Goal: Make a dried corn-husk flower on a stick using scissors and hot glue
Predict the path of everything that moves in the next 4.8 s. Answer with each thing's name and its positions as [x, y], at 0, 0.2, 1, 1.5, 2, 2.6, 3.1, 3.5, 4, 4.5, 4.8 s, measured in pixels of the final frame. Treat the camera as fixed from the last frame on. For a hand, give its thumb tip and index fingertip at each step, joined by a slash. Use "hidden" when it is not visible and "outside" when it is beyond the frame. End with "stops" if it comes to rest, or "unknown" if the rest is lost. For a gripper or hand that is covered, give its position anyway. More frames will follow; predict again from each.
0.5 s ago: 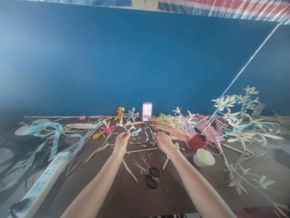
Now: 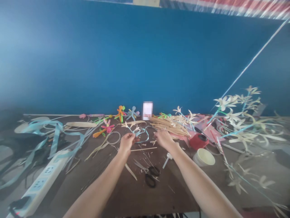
corn-husk flower stem with light blue ribbon: [135, 131] [136, 132] [139, 132] [138, 133] [138, 133] [139, 132] [140, 131] [140, 129] [140, 127] stops
left hand: [137, 134]/[135, 135] [137, 135]/[136, 136] [141, 136]/[140, 137] [141, 137]/[141, 138] [140, 138]/[141, 139] [141, 137]/[141, 138] [142, 138]/[141, 136] [142, 136]/[141, 134] [142, 132]/[140, 132] stops
right hand: [158, 136]/[156, 138] [158, 140]/[156, 141] [142, 138]/[143, 139] [142, 138]/[143, 139] [143, 139]/[143, 139] [144, 137]/[144, 138] [144, 136]/[145, 138] [144, 135]/[146, 136] [147, 132]/[146, 130] [146, 133]/[143, 131] [149, 133]/[147, 134]

